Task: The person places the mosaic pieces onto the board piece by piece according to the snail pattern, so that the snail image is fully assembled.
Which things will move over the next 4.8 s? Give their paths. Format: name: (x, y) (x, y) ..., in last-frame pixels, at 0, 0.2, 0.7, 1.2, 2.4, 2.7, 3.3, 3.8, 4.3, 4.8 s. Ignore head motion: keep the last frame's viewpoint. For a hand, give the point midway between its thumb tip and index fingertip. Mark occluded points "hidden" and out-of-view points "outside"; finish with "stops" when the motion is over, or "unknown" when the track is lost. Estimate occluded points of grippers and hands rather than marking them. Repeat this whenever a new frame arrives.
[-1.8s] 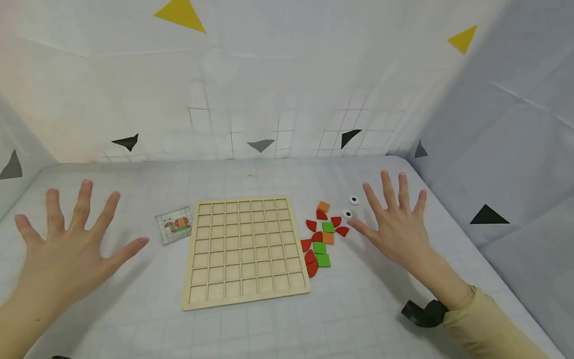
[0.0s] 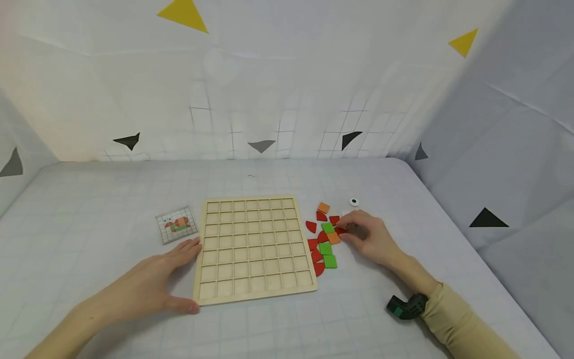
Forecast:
wooden grid board: (254, 247) (258, 245) (265, 244) (272, 242) stops
red quarter-circle tile: (340, 230) (340, 229) (340, 225) (341, 220) (317, 202) (307, 200) (299, 214) (296, 219) stops
green square tile: (326, 249) (330, 252) (339, 256) (347, 254) stops
green square tile: (330, 261) (335, 265) (344, 269) (348, 270) stops
red quarter-circle tile: (311, 226) (312, 226) (318, 226) (325, 227) stops
red quarter-circle tile: (322, 237) (326, 241) (331, 245) (337, 242) stops
red quarter-circle tile: (312, 244) (316, 243) (322, 239) (328, 238) stops
red quarter-circle tile: (317, 256) (320, 255) (327, 255) (334, 252) stops
red quarter-circle tile: (319, 268) (322, 268) (330, 268) (337, 264) stops
left hand: (207, 275) (213, 273) (221, 270) (230, 268) unknown
right hand: (345, 232) (345, 231) (345, 228) (347, 223) (322, 204) (312, 201) (304, 215) (300, 220) (302, 220) (307, 215)

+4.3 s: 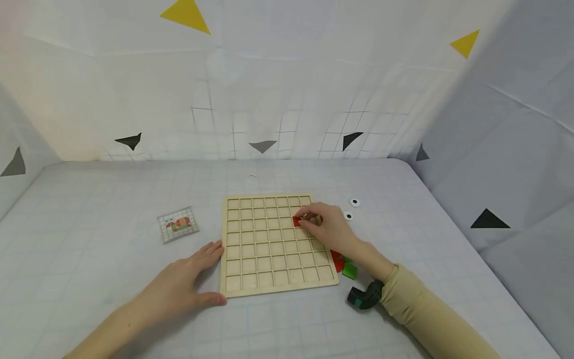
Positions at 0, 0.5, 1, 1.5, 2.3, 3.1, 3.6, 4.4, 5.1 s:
right hand: (303, 220) (308, 215) (333, 203) (345, 206) (343, 212) stops

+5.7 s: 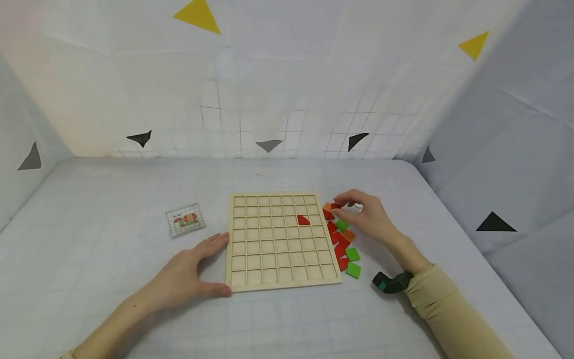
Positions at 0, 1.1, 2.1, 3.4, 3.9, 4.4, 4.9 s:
red quarter-circle tile: (336, 206) (306, 228) stops
right hand: (340, 207) (309, 231) (309, 231) (316, 220) (336, 205) stops

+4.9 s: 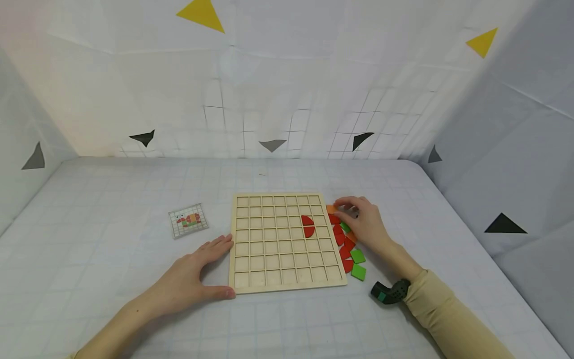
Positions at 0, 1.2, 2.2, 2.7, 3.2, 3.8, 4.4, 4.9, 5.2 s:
orange square tile: (332, 209) (322, 211) (296, 219) stops
right hand: (340, 209) (332, 209) (305, 219) (303, 220) (303, 221) (303, 221) (324, 211) (350, 212) (362, 226)

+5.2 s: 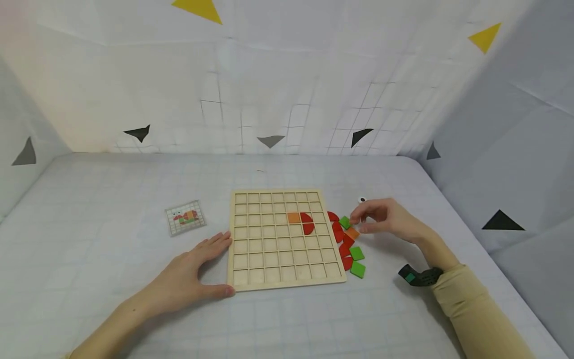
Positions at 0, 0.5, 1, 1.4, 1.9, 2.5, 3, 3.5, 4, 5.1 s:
orange square tile: (352, 233) (353, 234) (351, 232) (349, 230) (347, 227) (344, 225) (308, 223) (297, 225) (295, 227) (296, 230)
right hand: (361, 224) (360, 232) (358, 230) (356, 230) (352, 228) (348, 226) (313, 221) (299, 226) (297, 227) (312, 219)

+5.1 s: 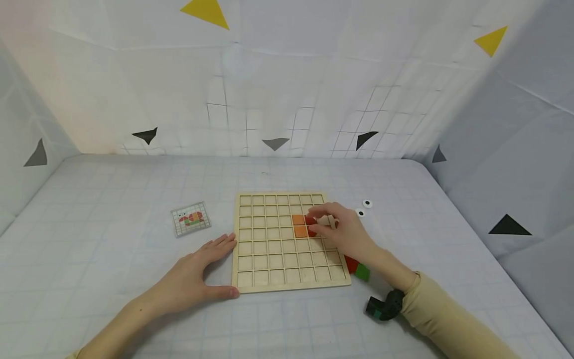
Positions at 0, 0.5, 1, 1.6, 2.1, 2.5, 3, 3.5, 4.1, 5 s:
red quarter-circle tile: (337, 213) (337, 213) (336, 211) (337, 210) (337, 209) (333, 207) (312, 216) (295, 222) (286, 221) (286, 222)
right hand: (316, 221) (344, 207) (342, 210) (344, 208) (345, 207) (343, 205) (321, 214) (302, 220) (293, 218) (294, 219)

